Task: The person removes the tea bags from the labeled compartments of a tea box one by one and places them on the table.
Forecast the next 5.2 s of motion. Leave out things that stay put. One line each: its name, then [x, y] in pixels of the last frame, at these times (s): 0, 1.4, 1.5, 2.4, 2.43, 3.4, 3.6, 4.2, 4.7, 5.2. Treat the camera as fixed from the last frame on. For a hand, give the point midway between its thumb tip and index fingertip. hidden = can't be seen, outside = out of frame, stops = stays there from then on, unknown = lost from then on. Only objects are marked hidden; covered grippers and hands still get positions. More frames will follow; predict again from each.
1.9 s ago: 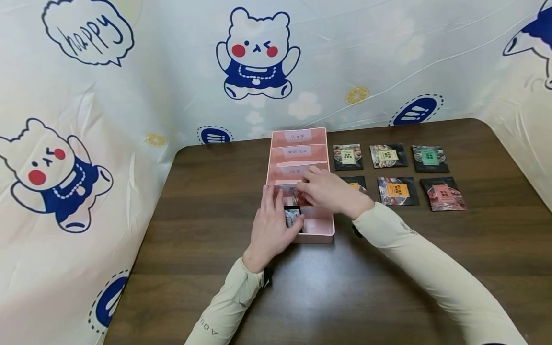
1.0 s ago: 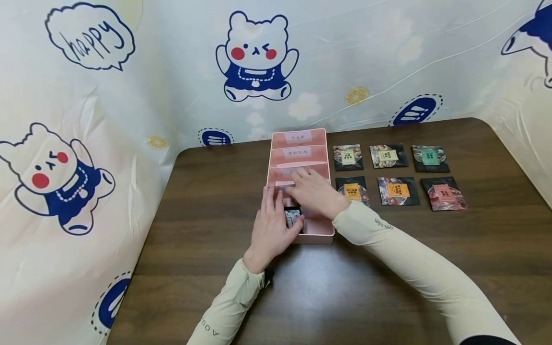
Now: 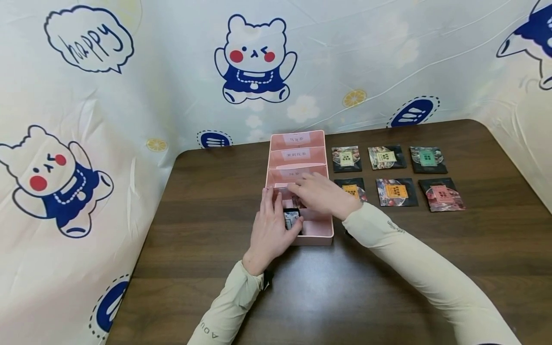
red and black tea bag: [301, 202] [308, 199] [309, 199] [311, 186] [311, 185] [331, 178] [339, 179] [353, 190] [355, 205] [355, 220]
right hand: [286, 197] [309, 194] [309, 192] [313, 176] [313, 176] [336, 166] [343, 167] [357, 178] [357, 194] [355, 208]

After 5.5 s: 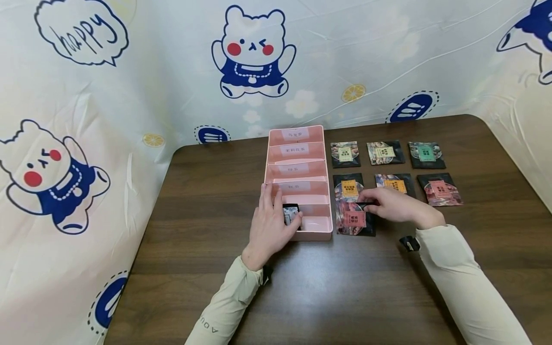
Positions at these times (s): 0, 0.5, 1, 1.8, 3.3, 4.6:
left hand: [282, 201] [282, 201] [282, 201] [282, 201] [283, 201] [271, 192]
right hand: [354, 207] [354, 209] [355, 211] [356, 212] [349, 202] [290, 215]

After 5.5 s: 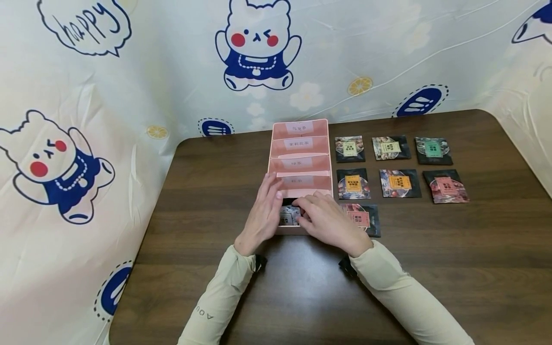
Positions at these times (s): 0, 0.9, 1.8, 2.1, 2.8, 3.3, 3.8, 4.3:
white and black tea bag: [292, 215] [291, 215] [305, 210] [309, 207] [315, 199] [328, 198] [350, 196] [372, 201]
right hand: [287, 212] [286, 216] [307, 200] [311, 195] [320, 186] [334, 182] [355, 182] [378, 184]

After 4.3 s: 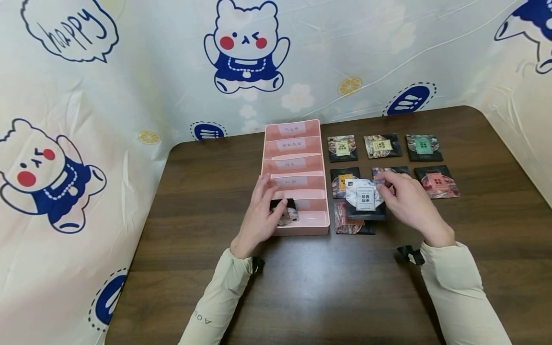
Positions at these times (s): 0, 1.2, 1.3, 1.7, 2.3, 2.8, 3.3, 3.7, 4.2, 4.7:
white and black tea bag: [365, 199] [401, 216] [400, 217] stops
right hand: [369, 183] [404, 203] [402, 203] [402, 204] [403, 206] [403, 206] [405, 202] [398, 199] [358, 191] [294, 204]

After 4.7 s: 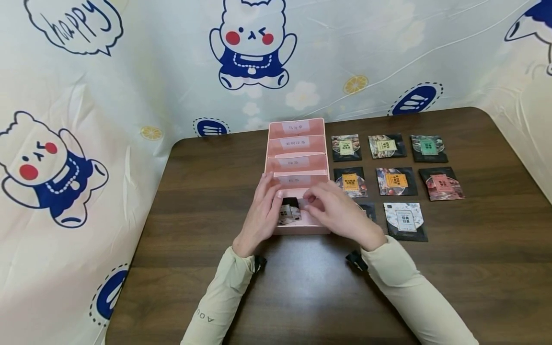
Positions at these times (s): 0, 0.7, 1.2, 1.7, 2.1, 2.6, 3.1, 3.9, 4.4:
white and black tea bag: [290, 211] [288, 211] [288, 213] [287, 213] [287, 212] [291, 213] [296, 211] [303, 204] [304, 202]
right hand: [298, 204] [287, 202] [285, 207] [284, 210] [284, 210] [289, 209] [298, 205] [306, 197] [307, 194]

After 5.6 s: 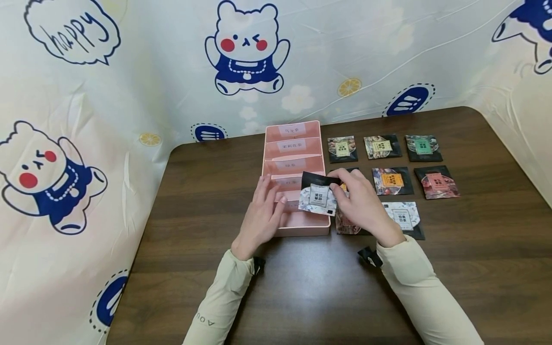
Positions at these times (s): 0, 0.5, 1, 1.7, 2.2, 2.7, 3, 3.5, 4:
white and black tea bag: [319, 195] [351, 191] [382, 188] [420, 196] [450, 210] [460, 221] [458, 224] stops
right hand: [322, 181] [357, 178] [386, 172] [421, 178] [451, 192] [457, 203] stops

